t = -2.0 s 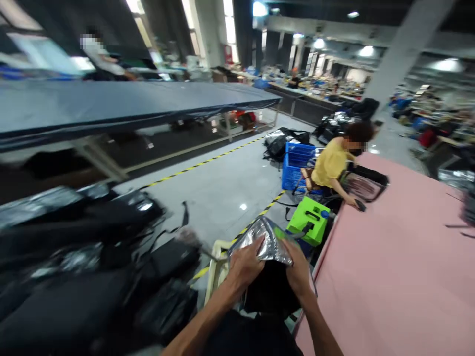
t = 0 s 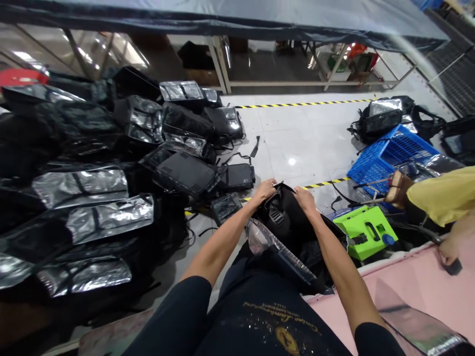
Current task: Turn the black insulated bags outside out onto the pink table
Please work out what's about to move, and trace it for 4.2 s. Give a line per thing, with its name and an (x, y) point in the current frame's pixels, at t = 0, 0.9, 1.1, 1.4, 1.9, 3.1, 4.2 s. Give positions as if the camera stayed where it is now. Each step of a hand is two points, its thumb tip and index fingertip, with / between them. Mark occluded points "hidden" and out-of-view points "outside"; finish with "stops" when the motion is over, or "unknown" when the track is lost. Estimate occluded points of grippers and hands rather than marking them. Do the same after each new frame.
black insulated bag with foil lining: (289, 235) (296, 220) (289, 221) (286, 213) (299, 224) (285, 261) (274, 214)
left hand: (275, 190)/(279, 186) (280, 186)/(277, 190) (276, 194)/(276, 198) (277, 186)/(278, 191) (278, 185)/(278, 188) (278, 243)/(282, 236) (275, 200)/(269, 181)
right hand: (290, 191)/(293, 195) (309, 190)/(309, 192) (296, 193)/(295, 198) (292, 186)/(292, 189) (328, 240)/(328, 234) (339, 264)/(331, 254) (286, 180)/(289, 187)

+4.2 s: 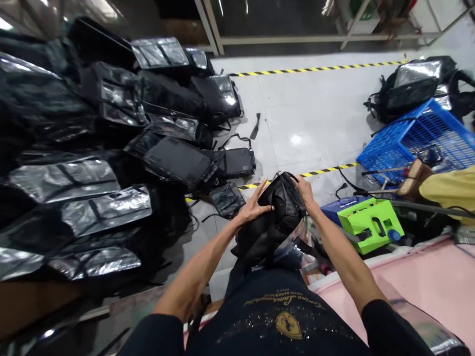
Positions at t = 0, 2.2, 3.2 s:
black insulated bag with foil lining: (273, 218) (306, 249) (286, 231)
left hand: (275, 207)/(268, 179) (285, 250)/(294, 227) (268, 205)/(269, 207)
right hand: (288, 176)/(291, 183) (351, 226)/(351, 211) (319, 210)/(319, 197)

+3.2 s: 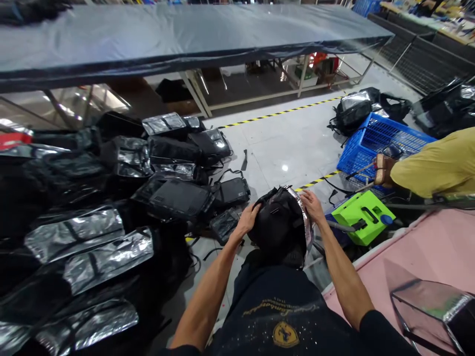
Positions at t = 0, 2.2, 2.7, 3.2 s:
black insulated bag with foil lining: (281, 225) (266, 227) (233, 225) (128, 176)
left hand: (260, 204)/(263, 209) (228, 228)/(232, 238) unknown
right hand: (301, 199)/(302, 192) (310, 212)/(299, 218) (259, 256)/(259, 254) (263, 240)/(262, 228)

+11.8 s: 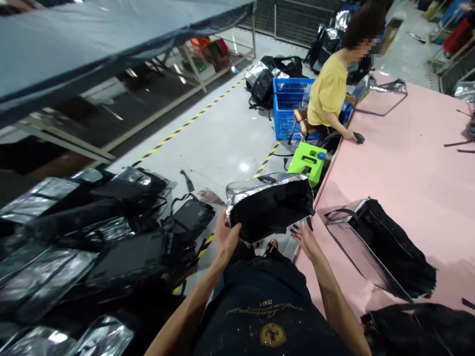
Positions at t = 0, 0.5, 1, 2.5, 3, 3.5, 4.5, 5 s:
black insulated bag with foil lining: (270, 206) (270, 189) (243, 215) (231, 198) (235, 199) (228, 185) (201, 223) (193, 217)
left hand: (239, 223)/(232, 208) (229, 229)/(212, 219) unknown
right hand: (299, 221)/(296, 220) (292, 174)/(293, 169) (237, 204)/(211, 203) (216, 175)/(223, 176) (233, 173)/(236, 164) (264, 178)/(270, 172) (228, 197)/(223, 194) (205, 176)/(210, 176)

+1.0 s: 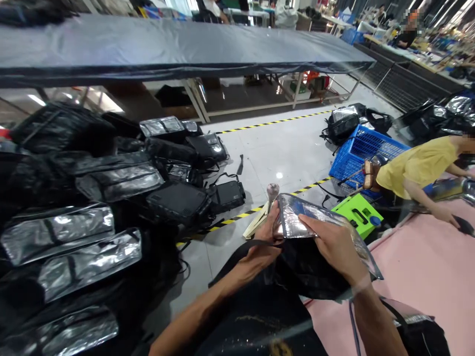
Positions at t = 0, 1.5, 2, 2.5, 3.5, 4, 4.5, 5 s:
black insulated bag with foil lining: (321, 247) (289, 211) (291, 213) (292, 198) (270, 222) (256, 207) (259, 210) (264, 210)
right hand: (316, 232)/(297, 216) (284, 182)/(288, 186) (301, 190)/(306, 183) (329, 214)/(336, 211) (303, 216)/(299, 210) (280, 180)/(282, 180) (281, 178)/(282, 183) (287, 208)/(292, 195)

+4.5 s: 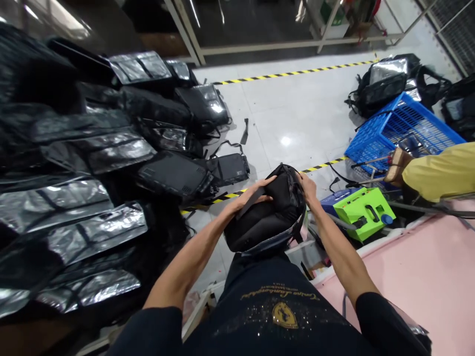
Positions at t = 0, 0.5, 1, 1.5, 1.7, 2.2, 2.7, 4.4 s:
black insulated bag with foil lining: (267, 213) (274, 217) (273, 203) (279, 210) (297, 206) (288, 211) (285, 215) (268, 218)
left hand: (273, 198)/(276, 177) (268, 208)/(262, 184) (275, 209)/(264, 177) (270, 206)/(270, 189) (265, 194)/(262, 185) (285, 215)/(278, 188) (264, 194)/(263, 199) (227, 198)/(230, 209)
right hand: (297, 173)/(297, 178) (302, 218)/(309, 201) (297, 191)/(294, 189) (307, 197)/(298, 204) (333, 201)/(326, 210) (316, 193)/(316, 202) (311, 186)/(306, 198) (312, 185)/(302, 198)

